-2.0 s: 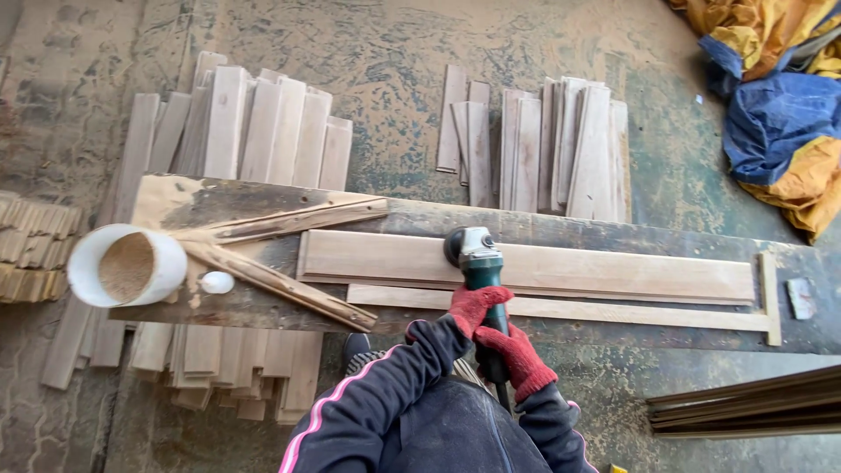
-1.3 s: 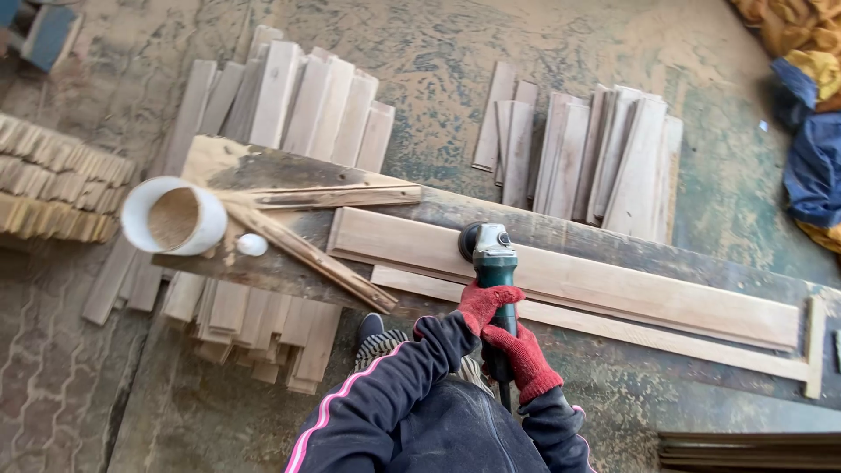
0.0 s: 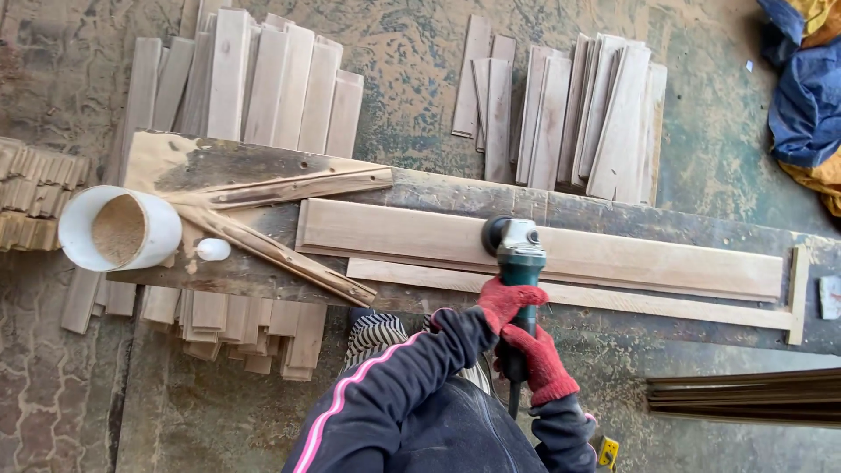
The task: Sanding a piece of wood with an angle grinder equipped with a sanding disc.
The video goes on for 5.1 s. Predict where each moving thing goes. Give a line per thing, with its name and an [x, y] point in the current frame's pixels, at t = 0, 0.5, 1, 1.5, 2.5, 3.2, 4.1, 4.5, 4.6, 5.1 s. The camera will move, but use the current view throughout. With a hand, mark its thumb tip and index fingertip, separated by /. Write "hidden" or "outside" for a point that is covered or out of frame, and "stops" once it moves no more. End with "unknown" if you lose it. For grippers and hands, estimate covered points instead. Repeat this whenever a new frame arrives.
teal angle grinder: [519, 281] [426, 273] [348, 270] [494, 284] [518, 294] [351, 252] [536, 278] [485, 270] [453, 267] [341, 265]
left hand: [536, 297]/[528, 287] [449, 285]/[441, 276] [377, 268]/[371, 267] [513, 305]/[503, 293] [535, 311]/[524, 301] [382, 254]/[376, 251] [553, 290]/[537, 278] [503, 283]/[494, 275] [472, 276]/[464, 269] [373, 266]/[368, 265]
right hand: [509, 332]/[506, 332] [424, 329]/[433, 328] [347, 326]/[366, 317] [488, 341]/[488, 339] [508, 338]/[502, 340] [343, 304]/[366, 305] [523, 314]/[522, 325] [483, 313]/[479, 318] [452, 311]/[455, 316] [343, 317]/[364, 314]

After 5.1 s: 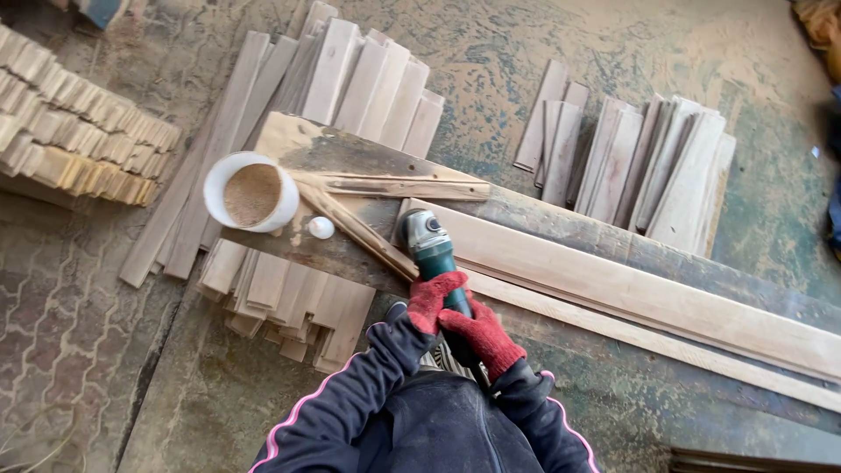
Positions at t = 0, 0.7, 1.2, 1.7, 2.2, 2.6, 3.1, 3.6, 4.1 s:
teal angle grinder: [438, 267] [687, 330] [669, 326] [610, 305] [691, 329] [648, 316] [721, 344] [696, 338] [612, 314]
left hand: [467, 274]/[456, 273] [696, 344]/[675, 330] [686, 341]/[665, 328] [638, 312]/[616, 306] [716, 337]/[701, 329] [679, 326]/[669, 321] [750, 356]/[728, 344] [726, 350]/[709, 341] [641, 324]/[630, 318]
right hand: [438, 316]/[452, 318] [684, 374]/[675, 379] [674, 371]/[664, 376] [613, 358]/[615, 360] [689, 373]/[670, 370] [655, 364]/[637, 356] [713, 382]/[692, 382] [692, 380]/[673, 378] [627, 365]/[613, 355]

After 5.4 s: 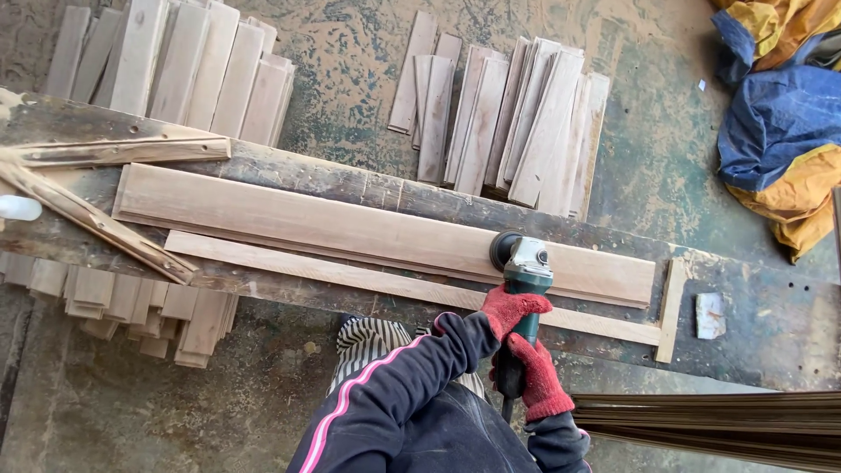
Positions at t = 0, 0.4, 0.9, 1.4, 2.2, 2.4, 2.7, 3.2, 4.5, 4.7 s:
teal angle grinder: [524, 294] [454, 282] [361, 254] [412, 263] [469, 276] [505, 283] [460, 285] [482, 291] [386, 269] [438, 269]
left hand: [543, 307]/[532, 297] [469, 292]/[468, 288] [391, 261]/[385, 261] [435, 269]/[427, 262] [486, 280]/[480, 273] [519, 289]/[508, 277] [478, 295]/[475, 287] [498, 302]/[491, 293] [412, 274]/[405, 271] [458, 279]/[454, 274]
right hand: [516, 340]/[506, 342] [451, 333]/[447, 332] [348, 307]/[366, 308] [382, 312]/[399, 314] [438, 317]/[448, 320] [470, 320]/[477, 327] [453, 334]/[453, 328] [471, 339]/[469, 336] [376, 322]/[392, 316] [430, 318]/[434, 316]

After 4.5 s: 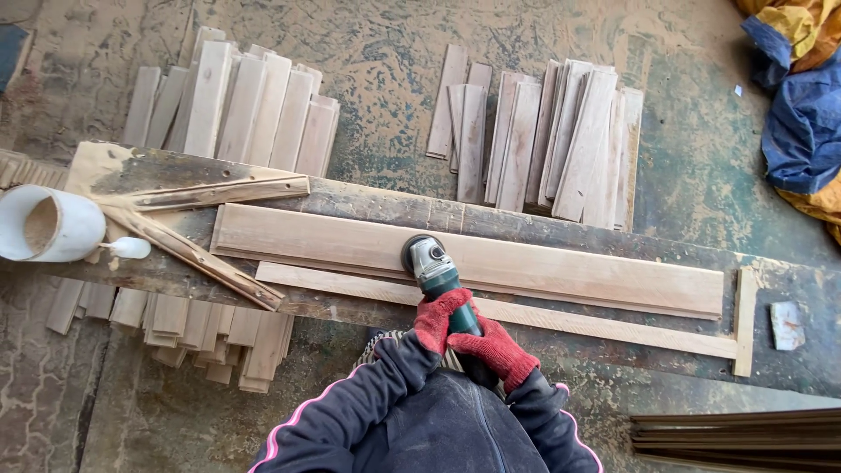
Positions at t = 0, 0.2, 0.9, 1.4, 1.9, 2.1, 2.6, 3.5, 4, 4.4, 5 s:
teal angle grinder: [445, 290] [496, 289] [498, 293] [355, 272] [494, 287] [531, 307] [414, 293] [517, 308] [706, 435] outside outside
long wooden plank: [468, 263] [468, 263] [468, 263] [468, 263] [468, 263] [468, 263] [468, 263] [468, 263] [480, 268] [478, 240] [603, 168]
left hand: [471, 294]/[461, 292] [517, 298]/[511, 293] [516, 302]/[510, 294] [385, 270]/[382, 270] [510, 297]/[506, 286] [550, 318]/[539, 308] [428, 299]/[426, 295] [534, 323]/[525, 309] [575, 334]/[595, 287] [540, 266]/[517, 203] [660, 184]/[630, 174]
right hand: [443, 343]/[454, 337] [492, 337]/[494, 335] [498, 340]/[496, 338] [354, 323]/[371, 316] [489, 332]/[485, 334] [522, 347]/[512, 351] [415, 342]/[420, 336] [499, 354]/[498, 349] [671, 449]/[671, 408] outside/[704, 464] outside/[708, 445]

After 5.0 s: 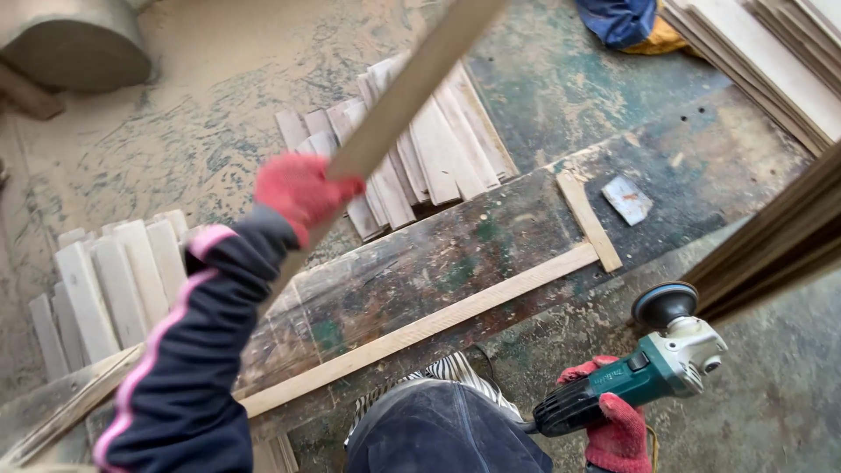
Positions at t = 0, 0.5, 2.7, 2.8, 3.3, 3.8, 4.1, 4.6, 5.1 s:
teal angle grinder: [633, 378] [619, 348] hidden [441, 407] [337, 462] [371, 455] [306, 463] [247, 446] [298, 404]
long wooden plank: [328, 197] [43, 225] [351, 349] [312, 369] [298, 354] [304, 345] [305, 353] stops
left hand: [361, 189]/[344, 192] outside [293, 401]/[269, 393] [254, 434]/[232, 425] [251, 410]/[228, 365] [242, 406]/[228, 360] outside/[232, 396] [226, 470]/[247, 446] [304, 444]/[316, 410]
right hand: [606, 404]/[599, 360] [595, 376]/[586, 335] unknown

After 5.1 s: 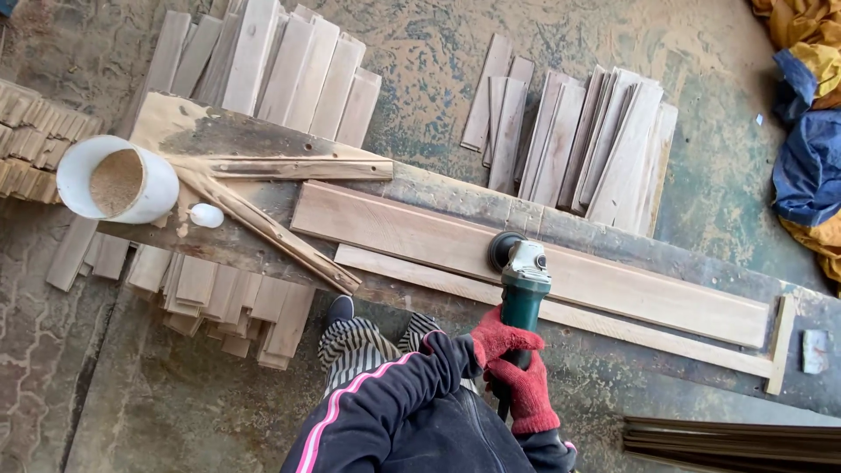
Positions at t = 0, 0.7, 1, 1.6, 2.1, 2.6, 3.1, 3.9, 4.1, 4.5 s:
teal angle grinder: [520, 309] [507, 304] [494, 297] [452, 280] [410, 262] [363, 254] [422, 271] [364, 257] [351, 249] [421, 265]
left hand: [536, 345]/[527, 324] [522, 337]/[519, 318] [508, 329]/[505, 311] [468, 310]/[466, 292] [426, 286]/[428, 274] [391, 267]/[388, 257] [441, 290]/[440, 281] [387, 274]/[389, 268] [381, 255]/[379, 252] [442, 283]/[436, 273]
right hand: [497, 367]/[500, 357] [485, 357]/[493, 347] [472, 351]/[480, 344] [429, 338]/[442, 324] [396, 322]/[411, 305] [342, 314]/[364, 299] [401, 330]/[418, 314] [355, 318]/[370, 282] [335, 311]/[355, 292] [394, 325]/[415, 319]

